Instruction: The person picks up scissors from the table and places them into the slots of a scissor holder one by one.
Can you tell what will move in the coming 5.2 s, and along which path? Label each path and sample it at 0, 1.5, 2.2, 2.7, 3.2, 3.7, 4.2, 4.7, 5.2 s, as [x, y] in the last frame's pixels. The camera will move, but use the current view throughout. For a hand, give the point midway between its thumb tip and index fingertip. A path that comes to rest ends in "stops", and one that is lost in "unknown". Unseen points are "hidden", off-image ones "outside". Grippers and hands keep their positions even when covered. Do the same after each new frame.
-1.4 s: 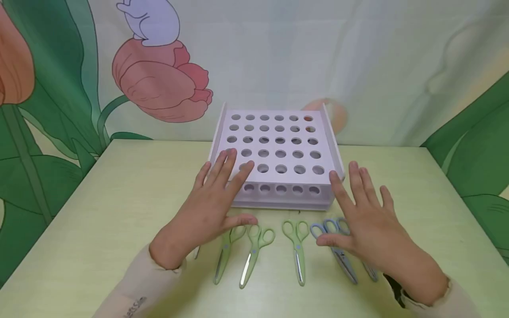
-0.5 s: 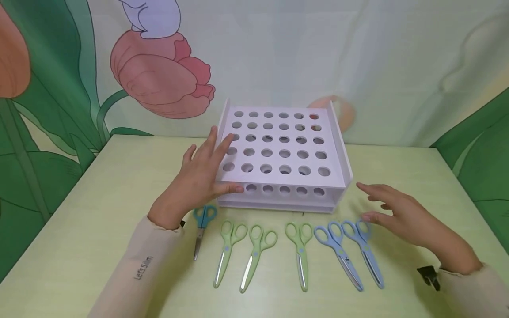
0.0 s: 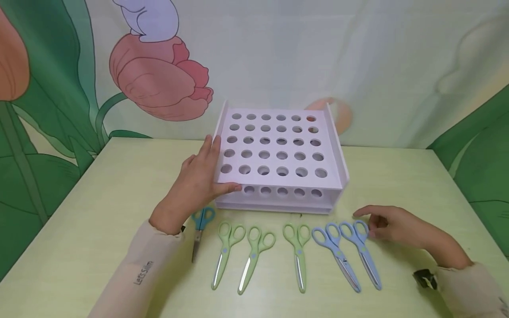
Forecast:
light blue scissors: [363, 250] [391, 224] [393, 199] [392, 182] [375, 161] [344, 147] [332, 154] [326, 162] [322, 166]
right hand: [352, 220] [390, 201] [400, 174] [403, 164] [391, 144] [356, 132] [340, 139] [331, 150] [327, 157]

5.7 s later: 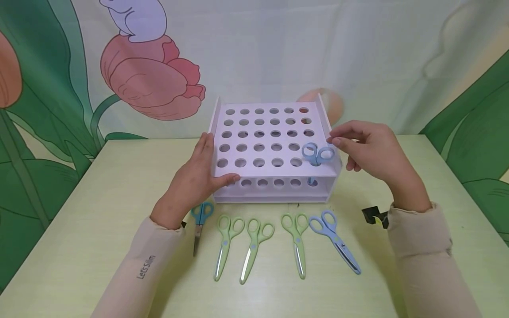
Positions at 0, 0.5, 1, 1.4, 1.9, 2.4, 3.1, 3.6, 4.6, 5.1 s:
light blue scissors: [336, 238] [336, 238] [336, 238] [336, 238] [336, 238] [334, 242] [340, 239] [351, 225] [363, 192] [376, 150]
right hand: [326, 142] [332, 145] [335, 173] [334, 202] [326, 214] [328, 217] [343, 219] [354, 204] [367, 170] [385, 135]

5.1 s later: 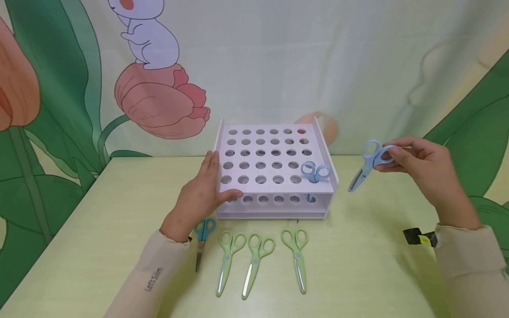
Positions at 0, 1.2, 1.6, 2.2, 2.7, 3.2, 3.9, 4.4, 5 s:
light blue scissors: [368, 165] [314, 154] [310, 161] stops
right hand: [376, 152] [319, 141] [313, 152] [317, 148] [325, 155] [309, 196] [296, 222] [298, 229] [297, 235]

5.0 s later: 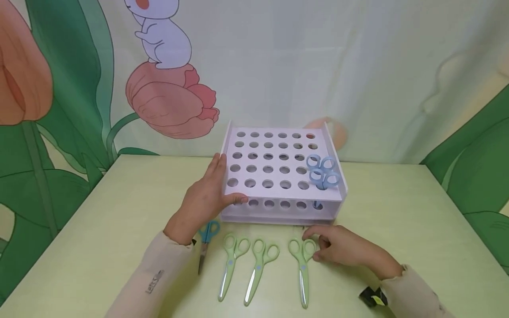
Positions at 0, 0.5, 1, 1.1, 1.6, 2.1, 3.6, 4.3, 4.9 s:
light green scissors: [303, 267] [303, 257] [306, 241] [305, 232] [311, 193] [306, 172] [286, 180] stops
right hand: [303, 243] [313, 236] [313, 214] [313, 208] [320, 174] [310, 151] [289, 172] [289, 168] [272, 213]

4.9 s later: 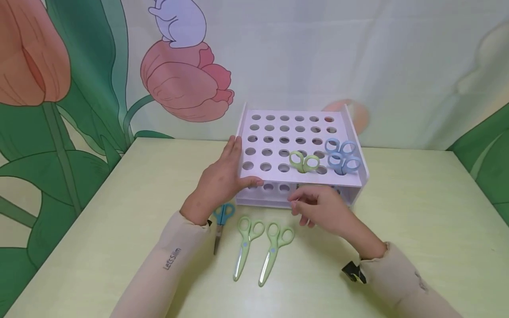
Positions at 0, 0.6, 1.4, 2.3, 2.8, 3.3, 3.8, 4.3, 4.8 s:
light green scissors: [274, 249] [274, 249] [278, 242] [295, 232] [297, 212] [320, 158] [312, 130] [303, 145] [301, 152]
right hand: [288, 200] [286, 221] [289, 227] [297, 205] [304, 189] [334, 142] [321, 117] [310, 136] [306, 144]

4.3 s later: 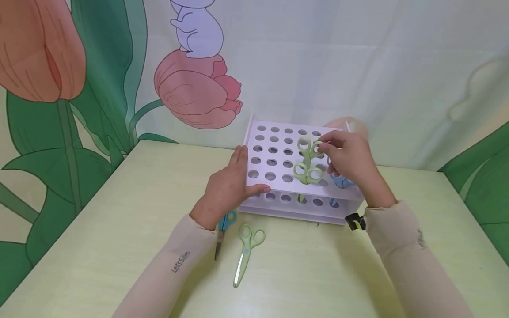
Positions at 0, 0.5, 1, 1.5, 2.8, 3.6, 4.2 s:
light green scissors: [247, 250] [247, 250] [247, 250] [247, 250] [248, 251] [281, 197] [282, 146]
right hand: [315, 148] [310, 156] [307, 145] [268, 210] [259, 235] [289, 175] [296, 133]

